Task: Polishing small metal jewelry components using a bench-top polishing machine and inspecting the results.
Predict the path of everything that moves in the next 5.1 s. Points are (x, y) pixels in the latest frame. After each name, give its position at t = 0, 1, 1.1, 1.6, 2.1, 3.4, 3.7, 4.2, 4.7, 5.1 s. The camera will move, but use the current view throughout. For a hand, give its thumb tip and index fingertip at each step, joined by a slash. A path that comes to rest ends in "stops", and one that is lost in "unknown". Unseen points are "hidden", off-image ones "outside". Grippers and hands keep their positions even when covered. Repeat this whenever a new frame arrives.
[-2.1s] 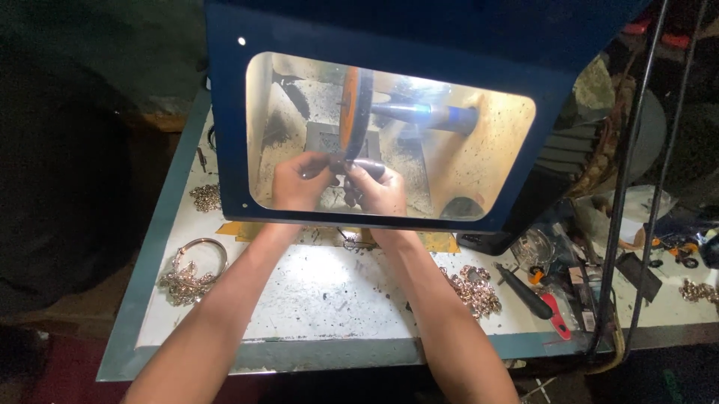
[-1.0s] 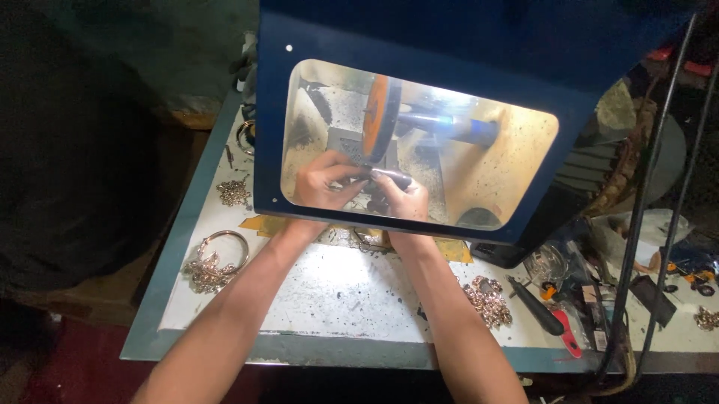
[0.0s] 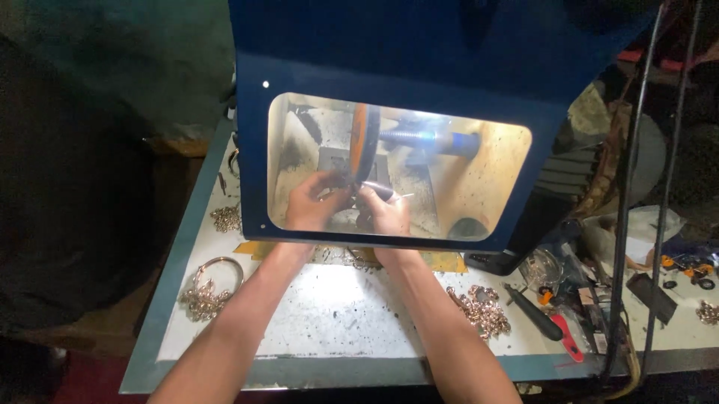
left hand: (350, 191)/(343, 171) (354, 195)/(343, 172) (354, 196)/(343, 172) (339, 195)/(341, 175) (345, 186)/(346, 175) (349, 188)/(348, 173) (347, 190)/(348, 172) (342, 190)/(346, 172) (344, 202)/(353, 191) (343, 201)/(351, 191)

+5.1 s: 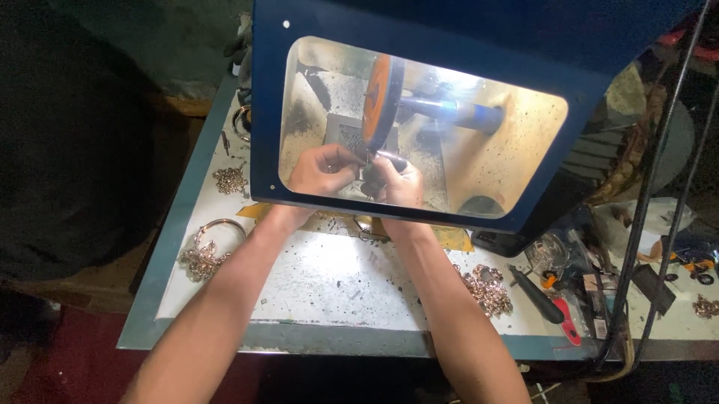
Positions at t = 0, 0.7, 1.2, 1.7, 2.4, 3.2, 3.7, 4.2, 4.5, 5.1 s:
left hand: (355, 169)/(363, 159) (357, 172)/(365, 160) (357, 171)/(365, 159) (356, 172)/(363, 164) (361, 171)/(366, 167) (360, 154)/(360, 143) (354, 152)/(356, 140) (357, 153)/(363, 143) (353, 155)/(357, 144) (363, 155)/(361, 146)
right hand: (369, 153)/(375, 162) (368, 150)/(370, 154) (365, 150)/(368, 155) (366, 149)/(369, 158) (370, 155)/(372, 158) (361, 158)/(366, 160) (360, 179)/(357, 167) (363, 163)/(361, 152) (365, 158)/(367, 152) (363, 157)/(365, 150)

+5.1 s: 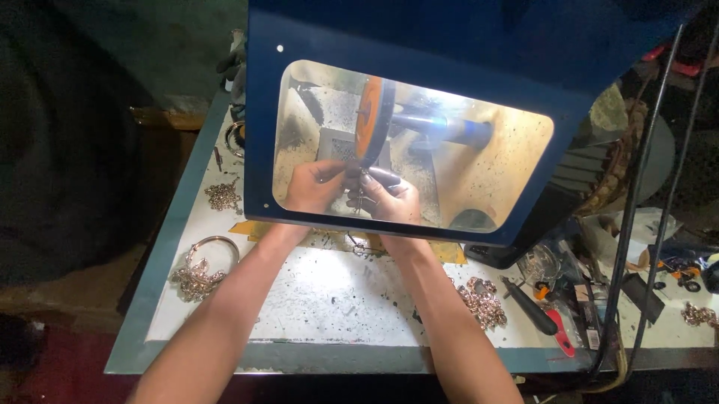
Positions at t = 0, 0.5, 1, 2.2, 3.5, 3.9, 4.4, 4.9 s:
small metal ring: (358, 171) (359, 171) (356, 169) (363, 170) (370, 197) hidden hidden hidden
left hand: (356, 169)/(354, 160) (358, 172)/(363, 162) (346, 166)/(347, 160) (351, 175)/(356, 158) (363, 190)/(365, 181) (353, 181)/(356, 181) (352, 180)/(357, 177) (352, 180)/(355, 174)
right hand: (356, 171)/(358, 165) (363, 172)/(361, 167) (355, 176)/(353, 174) (362, 174)/(364, 166) (369, 206)/(371, 198) (411, 283)/(413, 278) (488, 291)/(498, 302) (515, 298)/(520, 305)

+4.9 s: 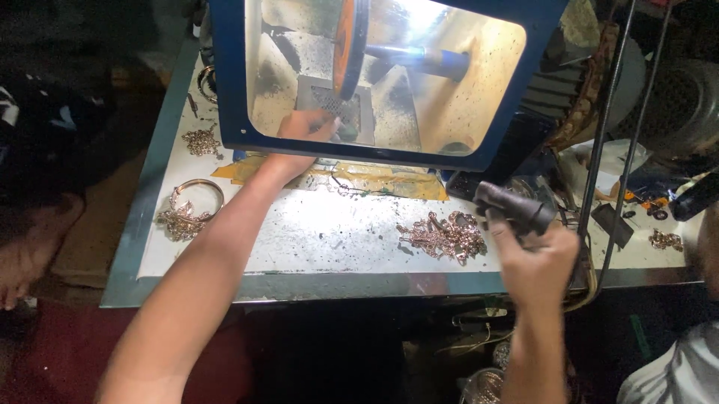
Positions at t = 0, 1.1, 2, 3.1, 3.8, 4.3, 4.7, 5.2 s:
left hand: (334, 121)/(337, 118) (362, 195)/(364, 173) (356, 213)/(367, 210) (365, 235)/(370, 212) (364, 239)/(369, 211) stops
right hand: (494, 220)/(498, 227) (392, 254)/(410, 223) (391, 263)/(391, 218) (349, 252)/(359, 202) (356, 244)/(366, 207) (357, 247)/(371, 206) (358, 250)/(374, 211) (359, 250)/(372, 219)

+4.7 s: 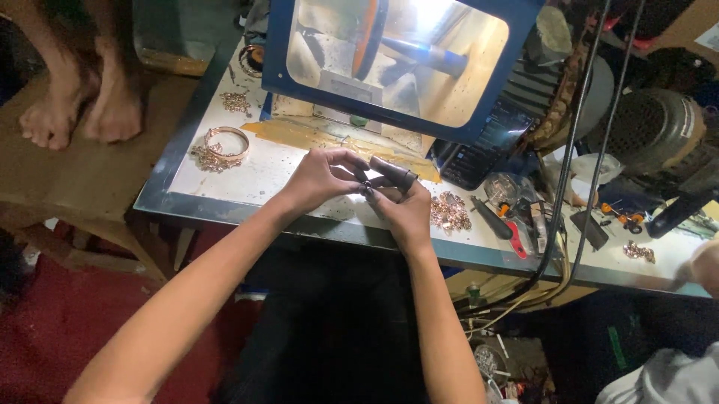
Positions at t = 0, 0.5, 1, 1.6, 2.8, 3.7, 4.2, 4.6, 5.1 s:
right hand: (358, 191)/(375, 163) (359, 191)/(374, 167) (361, 189)/(377, 162) (366, 198)/(383, 180) (367, 202)/(382, 173) (367, 202)/(382, 173) (370, 198)/(385, 170) (370, 199)/(383, 176) (370, 200)/(383, 178)

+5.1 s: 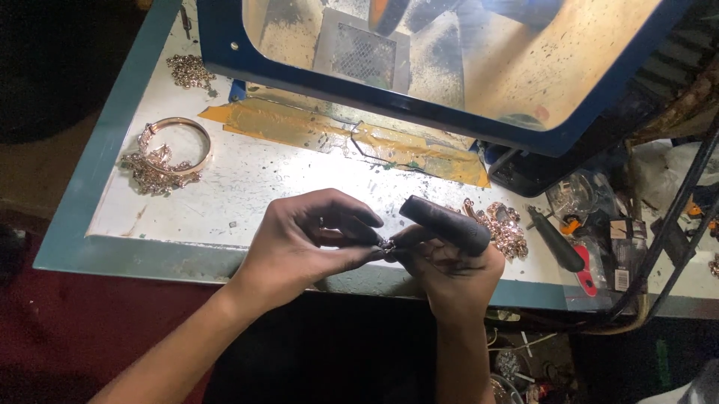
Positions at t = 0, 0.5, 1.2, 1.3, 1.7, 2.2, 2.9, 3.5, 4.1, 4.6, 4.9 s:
small metal ring: (388, 247) (387, 244) (385, 239) (385, 239) (383, 237) (389, 237) (384, 244) (382, 234) (380, 221) (378, 211) (378, 211)
left hand: (380, 259)/(381, 220) (377, 256)/(381, 213) (378, 253)/(381, 217) (379, 253)/(381, 219) (382, 250)/(383, 224) (383, 253)/(387, 222) (369, 253)/(387, 224) (378, 249)/(390, 187) (344, 328)/(365, 236) (344, 329)/(360, 231) (344, 323)/(352, 223)
right hand: (392, 248)/(414, 217) (390, 251)/(409, 224) (396, 241)/(403, 227) (397, 242)/(405, 228) (393, 243)/(400, 231) (397, 246)/(411, 227) (390, 247)/(411, 225) (376, 240)/(407, 208) (377, 228)/(399, 200) (383, 229)/(406, 192) (391, 230)/(414, 199)

